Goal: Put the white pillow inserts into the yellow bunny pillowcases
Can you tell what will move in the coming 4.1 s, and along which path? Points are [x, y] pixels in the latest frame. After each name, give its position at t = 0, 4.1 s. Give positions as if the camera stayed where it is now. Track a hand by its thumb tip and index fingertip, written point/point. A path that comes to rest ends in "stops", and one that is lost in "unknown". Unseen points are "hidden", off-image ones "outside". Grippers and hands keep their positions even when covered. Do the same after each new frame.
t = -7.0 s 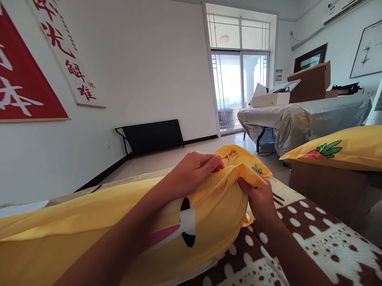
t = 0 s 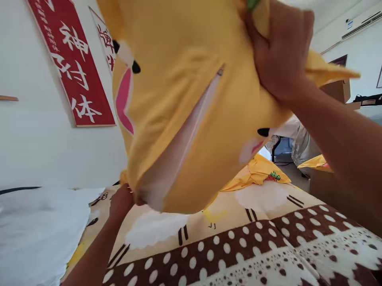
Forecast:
pillow in yellow bunny pillowcase: [188, 107] [177, 164]
left hand: [141, 182]/[137, 181] [131, 109]/[114, 110]
right hand: [248, 19]/[251, 48] [221, 88]/[220, 99]

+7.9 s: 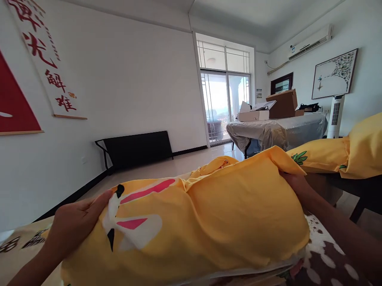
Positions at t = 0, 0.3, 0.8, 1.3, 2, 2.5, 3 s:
pillow in yellow bunny pillowcase: [191, 222] [163, 218] [170, 220] [178, 223] [203, 217] [193, 215] [176, 231]
right hand: [271, 172]/[271, 171] [253, 152]/[258, 156] unknown

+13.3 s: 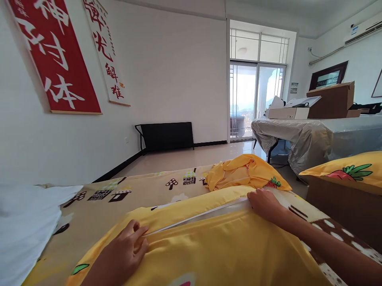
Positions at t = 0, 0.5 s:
pillow in yellow bunny pillowcase: [203, 242] [208, 261]
left hand: [147, 238]/[150, 234] [132, 228]/[126, 247]

